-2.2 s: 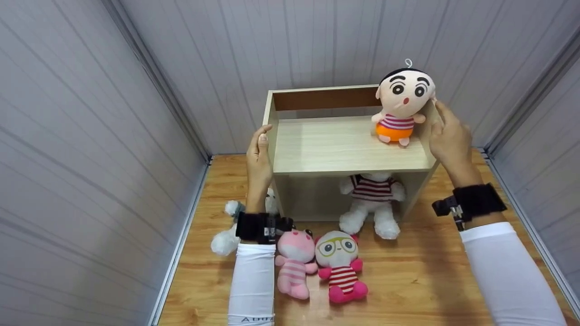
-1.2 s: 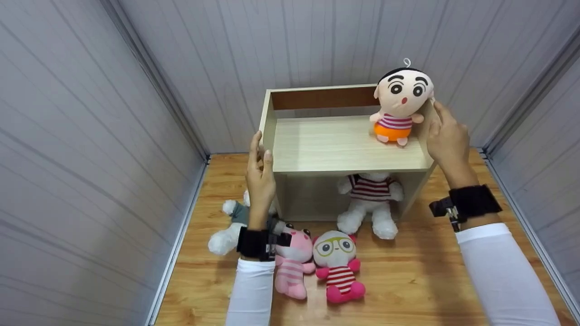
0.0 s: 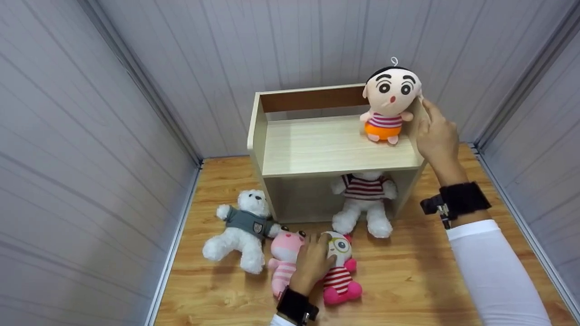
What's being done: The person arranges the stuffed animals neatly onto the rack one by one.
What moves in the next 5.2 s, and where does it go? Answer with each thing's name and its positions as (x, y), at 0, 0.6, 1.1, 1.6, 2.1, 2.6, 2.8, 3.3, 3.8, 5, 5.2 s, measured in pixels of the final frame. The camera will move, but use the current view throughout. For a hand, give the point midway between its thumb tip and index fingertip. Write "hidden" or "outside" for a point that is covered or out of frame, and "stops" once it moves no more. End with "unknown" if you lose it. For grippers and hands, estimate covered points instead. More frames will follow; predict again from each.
pink and white panda plush with yellow glasses: (338, 266) (338, 266) (338, 266) (341, 266) (341, 267) (342, 267) (341, 267) (342, 268) (341, 269) (343, 259) (343, 250)
left hand: (329, 245) (329, 246) (329, 246) (330, 247) (330, 248) (329, 249) (329, 250) (327, 254) (325, 256) (326, 248) (325, 240)

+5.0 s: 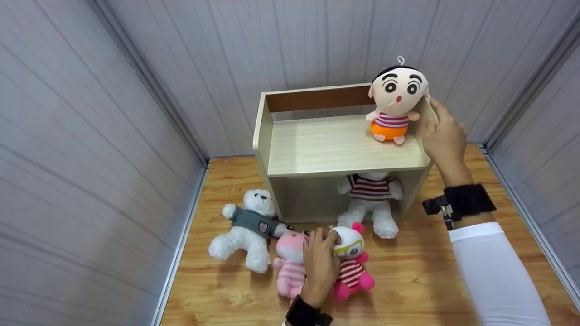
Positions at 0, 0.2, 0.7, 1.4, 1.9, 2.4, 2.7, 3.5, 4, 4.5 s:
pink and white panda plush with yellow glasses: (348, 259) (347, 250) (342, 222) (344, 199) (344, 182) (340, 168) (339, 159) (338, 140) (340, 137) (339, 134)
left hand: (331, 248) (330, 240) (323, 215) (323, 194) (325, 177) (323, 161) (321, 151) (320, 128) stops

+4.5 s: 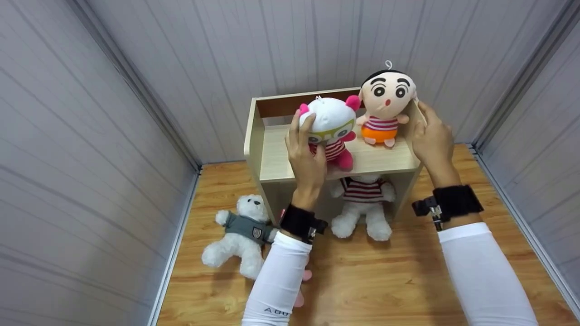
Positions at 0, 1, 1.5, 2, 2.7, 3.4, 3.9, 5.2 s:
pink and white panda plush with yellow glasses: (330, 139) (331, 133) (331, 132) (331, 130) (330, 128) (332, 121) (333, 117) (332, 116)
left hand: (312, 129) (323, 125) (324, 125) (325, 125) (322, 127) (323, 122) (325, 121) (308, 156)

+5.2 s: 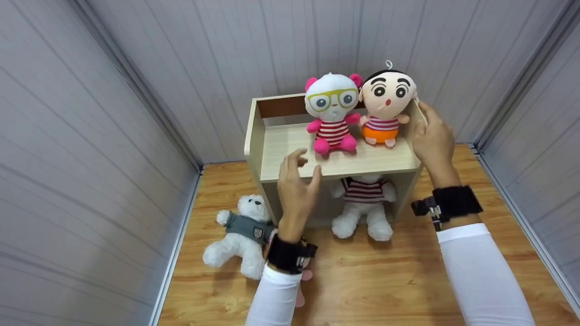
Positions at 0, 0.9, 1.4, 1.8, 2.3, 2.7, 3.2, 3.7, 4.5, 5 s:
pink frog plush with striped body: (306, 276) (306, 276) (306, 276) (288, 270) (291, 270) (292, 272) (292, 273) (292, 277) (286, 267) (281, 259)
left hand: (308, 156) (264, 218) (271, 243) (278, 248) (284, 252) (284, 251) (284, 253) (289, 260) (285, 243) (282, 233)

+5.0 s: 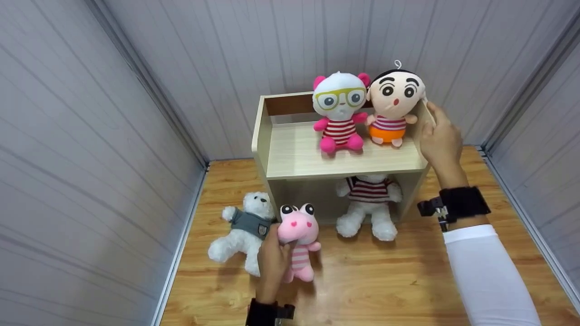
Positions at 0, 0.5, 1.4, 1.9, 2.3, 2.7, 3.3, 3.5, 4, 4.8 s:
pink frog plush with striped body: (298, 243) (297, 231) (295, 212) (297, 198) (299, 187) (301, 182) (300, 174) (298, 169) (295, 157) (292, 143)
left hand: (287, 230) (281, 223) (278, 204) (278, 191) (280, 182) (282, 178) (281, 169) (279, 165) (275, 155) (273, 141)

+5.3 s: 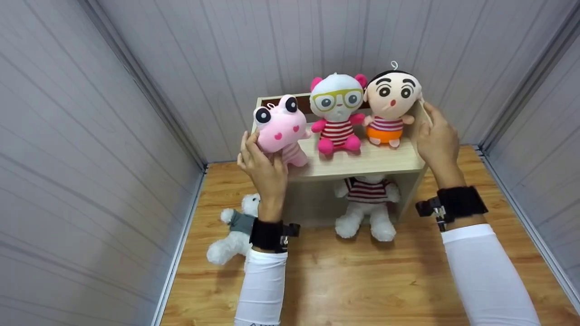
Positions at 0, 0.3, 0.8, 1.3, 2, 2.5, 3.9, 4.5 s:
pink frog plush with striped body: (285, 138) (282, 136) (278, 131) stops
left hand: (265, 138) (262, 135) (261, 130) (261, 131) (261, 129) (261, 133) (222, 171) (233, 198)

